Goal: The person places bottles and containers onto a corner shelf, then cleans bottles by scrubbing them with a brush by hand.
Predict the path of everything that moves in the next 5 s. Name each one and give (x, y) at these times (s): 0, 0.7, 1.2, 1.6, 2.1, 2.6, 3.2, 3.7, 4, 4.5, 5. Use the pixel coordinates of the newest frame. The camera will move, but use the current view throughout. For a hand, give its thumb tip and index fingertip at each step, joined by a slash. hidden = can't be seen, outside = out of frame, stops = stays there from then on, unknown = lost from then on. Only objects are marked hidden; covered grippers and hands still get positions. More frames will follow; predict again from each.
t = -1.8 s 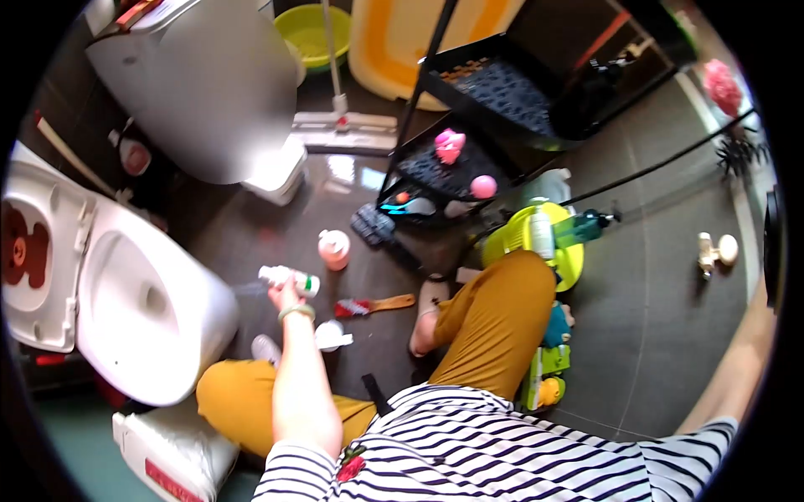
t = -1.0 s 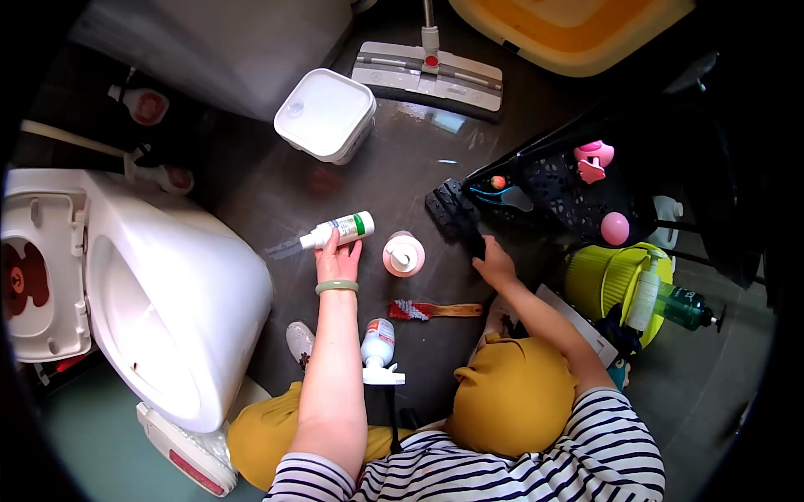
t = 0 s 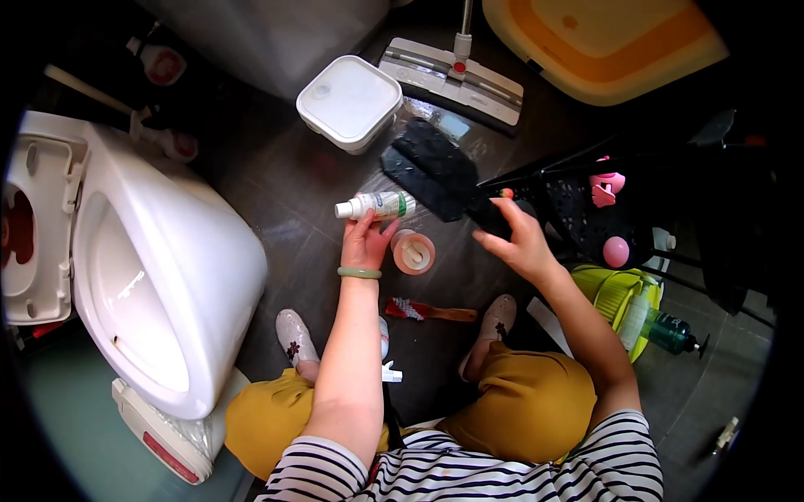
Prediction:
white bottle with green label: (377, 206) (360, 204) (366, 203) (361, 200) (368, 196) (355, 216) (299, 235) (299, 268) (306, 300) (371, 477) outside
black handheld shower head: (442, 178) (437, 195) (441, 186) (440, 194) (464, 216) (464, 253) stops
left hand: (359, 191)/(352, 176) (350, 192)/(339, 173) (365, 189)/(345, 173) (369, 190)/(344, 167) (366, 184)/(343, 165) (346, 191)/(325, 180) (296, 188)/(278, 180) (290, 219)/(260, 206) (295, 238)/(258, 208) (352, 403)/(332, 346) (432, 434)/(440, 353)
right hand: (470, 217)/(478, 187) (470, 217)/(475, 191) (470, 217)/(477, 191) (467, 222)/(474, 196) (469, 238)/(482, 219) (512, 270)/(510, 255) unknown

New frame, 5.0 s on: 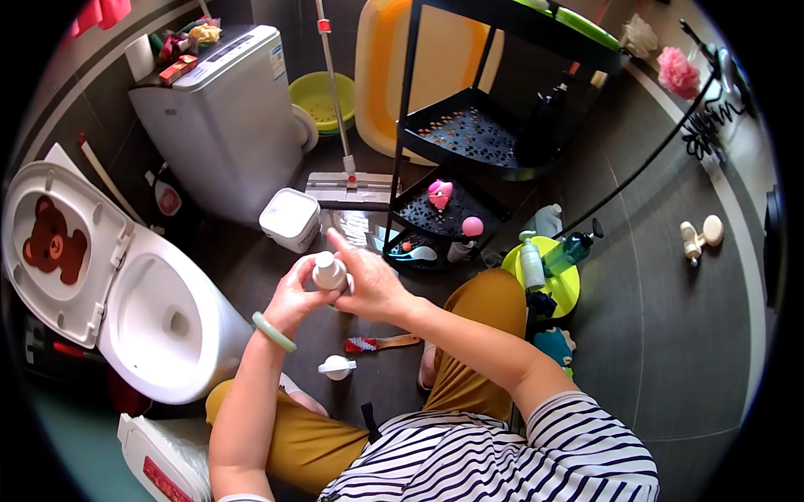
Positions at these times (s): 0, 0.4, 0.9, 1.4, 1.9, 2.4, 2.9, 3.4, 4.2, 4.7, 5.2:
white bottle with green label: (330, 272) (378, 236) (423, 184) (409, 185) stops
left hand: (330, 276)/(321, 235) (287, 233)/(273, 210) (257, 244)/(246, 226) (259, 237)/(249, 219) (257, 241)/(263, 239) (250, 235)/(268, 238) (332, 281)/(336, 249) (340, 295)/(348, 267) (316, 271)/(318, 258) (364, 272)/(367, 270) (374, 265)/(387, 285)
right hand: (325, 276)/(324, 208) (366, 233)/(380, 174) (403, 171)/(430, 144) (412, 185)/(423, 164) (370, 216)/(361, 231) (385, 194)/(336, 225) (376, 196)/(334, 210) (434, 206)/(415, 208) (618, 120)/(612, 113) (394, 285)/(399, 274) (399, 285)/(402, 270)

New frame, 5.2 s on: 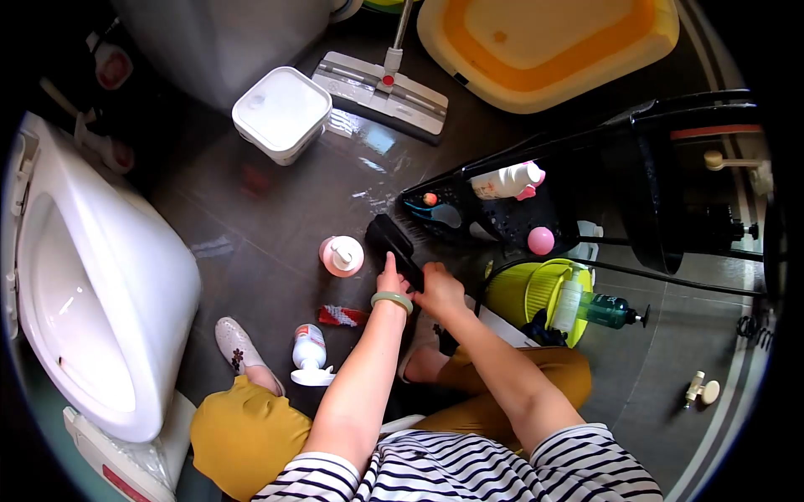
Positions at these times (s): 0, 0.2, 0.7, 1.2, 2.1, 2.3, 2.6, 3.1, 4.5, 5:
black handheld shower head: (396, 250) (384, 253) (387, 248) (390, 251) (390, 249) (400, 246) (392, 239) (431, 266) (377, 271) (368, 269)
left hand: (380, 231)/(383, 250) (374, 238)/(368, 247) (387, 242)/(361, 247) (392, 243)/(369, 244) (388, 243)/(363, 252) (396, 240)/(370, 246) (386, 237)/(370, 243) (384, 233)/(396, 223) (361, 225)/(375, 222) (356, 224)/(361, 222)
right hand: (407, 273)/(416, 254) (404, 255)/(405, 248) (378, 183)/(361, 188) (389, 199)/(369, 207) (409, 175)/(380, 177) (384, 192)/(368, 201) (380, 205)/(379, 208) (411, 232)/(414, 228) unknown

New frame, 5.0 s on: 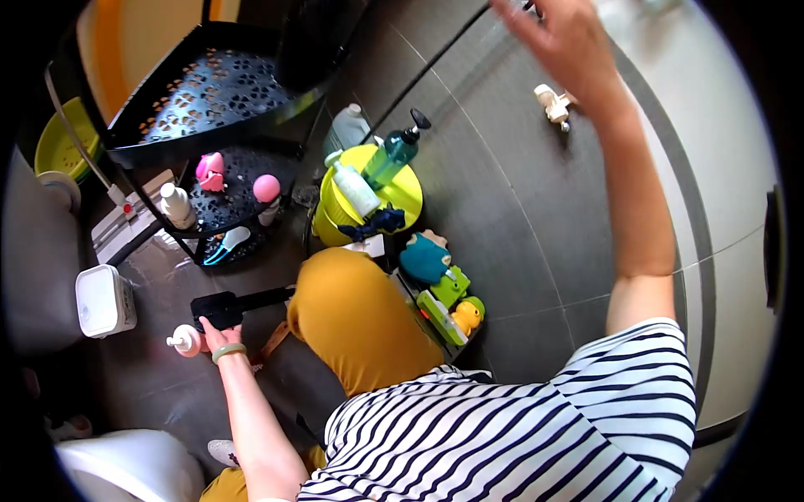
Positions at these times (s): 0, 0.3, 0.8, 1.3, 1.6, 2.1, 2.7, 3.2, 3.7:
teal and beige scrub mitt: (426, 256) (426, 256) (426, 256) (420, 259) (417, 256) (479, 189) (281, 191) (189, 384) (189, 388)
left hand: (185, 294)/(192, 288) (181, 285)/(190, 284) (214, 280)/(210, 277) (197, 339)/(171, 298) (145, 360)/(119, 320) (122, 369)/(106, 343) (124, 386)/(133, 359) (144, 413)/(147, 378) (150, 397)/(148, 379)
right hand: outside (449, 147)/(441, 128) (459, 232)/(453, 220) (423, 251)/(420, 233) (410, 261)/(414, 244) (486, 160)/(481, 160) (326, 115)/(305, 117) (222, 364)/(205, 364) (193, 298)/(187, 288)

